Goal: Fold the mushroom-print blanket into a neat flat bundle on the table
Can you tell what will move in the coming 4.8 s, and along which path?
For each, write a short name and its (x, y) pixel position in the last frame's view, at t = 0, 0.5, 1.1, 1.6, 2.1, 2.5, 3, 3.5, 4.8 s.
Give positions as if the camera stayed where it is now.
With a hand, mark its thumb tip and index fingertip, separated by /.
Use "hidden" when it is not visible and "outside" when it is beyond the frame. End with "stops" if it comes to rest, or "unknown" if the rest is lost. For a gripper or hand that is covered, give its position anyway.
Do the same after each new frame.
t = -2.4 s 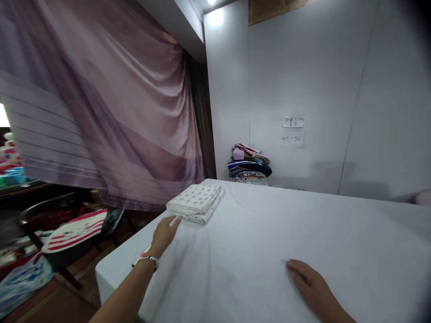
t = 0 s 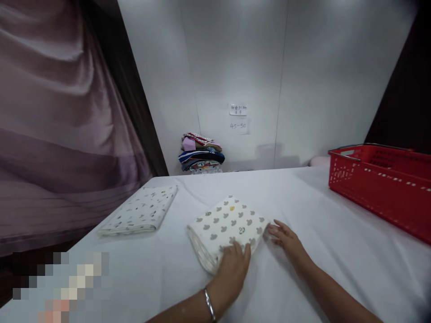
white mushroom-print blanket: (228, 229) (229, 243) (240, 243) (245, 233) (249, 230) (246, 229) (246, 231) (240, 237) (264, 226)
left hand: (235, 264)/(248, 243) (229, 302)/(242, 272) (207, 232)/(196, 219) (212, 235)/(205, 230) (215, 237)/(210, 230) (215, 238)/(207, 230) (219, 242)/(209, 228) (218, 245)/(207, 229) (221, 243)/(212, 230)
right hand: (273, 228)/(272, 220) (273, 236)/(270, 224) (263, 225)/(263, 212) (259, 263)/(250, 246) (228, 275)/(221, 244) (240, 232)/(236, 232) (237, 241)/(234, 248) (256, 211)/(249, 213) unknown

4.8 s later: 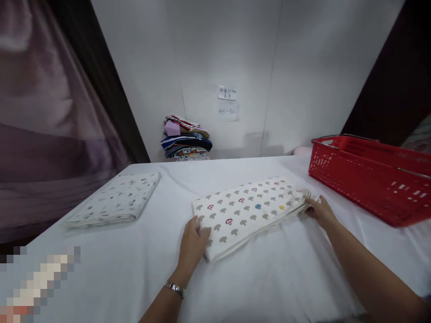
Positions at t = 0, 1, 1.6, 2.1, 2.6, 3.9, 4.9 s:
white mushroom-print blanket: (249, 211) (239, 211) (239, 211) (241, 212) (237, 197) stops
left hand: (207, 229)/(198, 217) (213, 238)/(213, 230) (210, 227)/(209, 229) (181, 227)/(191, 218) (190, 137)/(185, 138) (220, 226)/(223, 220) (227, 236)/(231, 229)

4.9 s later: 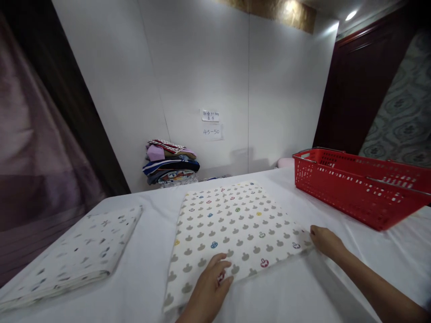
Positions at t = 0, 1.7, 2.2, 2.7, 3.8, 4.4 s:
white mushroom-print blanket: (232, 228) (210, 243) (222, 242) (239, 240) (235, 231) (236, 230)
right hand: (312, 233)/(313, 239) (290, 228)/(289, 220) unknown

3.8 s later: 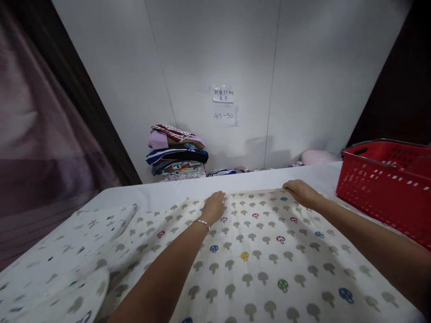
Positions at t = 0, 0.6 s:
right hand: (286, 189)/(283, 191) (283, 199)/(273, 195)

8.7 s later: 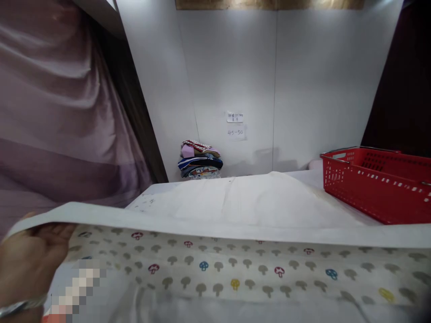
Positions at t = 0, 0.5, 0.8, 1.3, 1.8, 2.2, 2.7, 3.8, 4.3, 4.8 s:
white mushroom-print blanket: hidden hidden (240, 203) (234, 199) (238, 198) (246, 214) (245, 225) (232, 215) (233, 211) (218, 224)

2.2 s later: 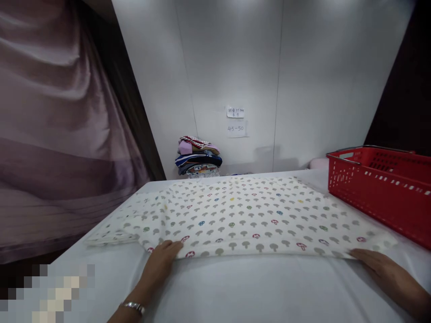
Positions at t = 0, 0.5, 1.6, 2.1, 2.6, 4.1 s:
white mushroom-print blanket: (246, 217) (245, 230) (230, 217) (233, 213) (216, 227) (214, 222)
left hand: (168, 255)/(184, 247) (158, 282)/(175, 262) (246, 236)/(249, 225) (244, 238)/(248, 226) (247, 223)/(247, 220) (249, 202)/(247, 200)
right hand: (363, 264)/(348, 254) (373, 278)/(362, 272) (330, 207)/(329, 206) (324, 200)/(328, 201) (276, 243)/(270, 242) (276, 202)/(276, 202)

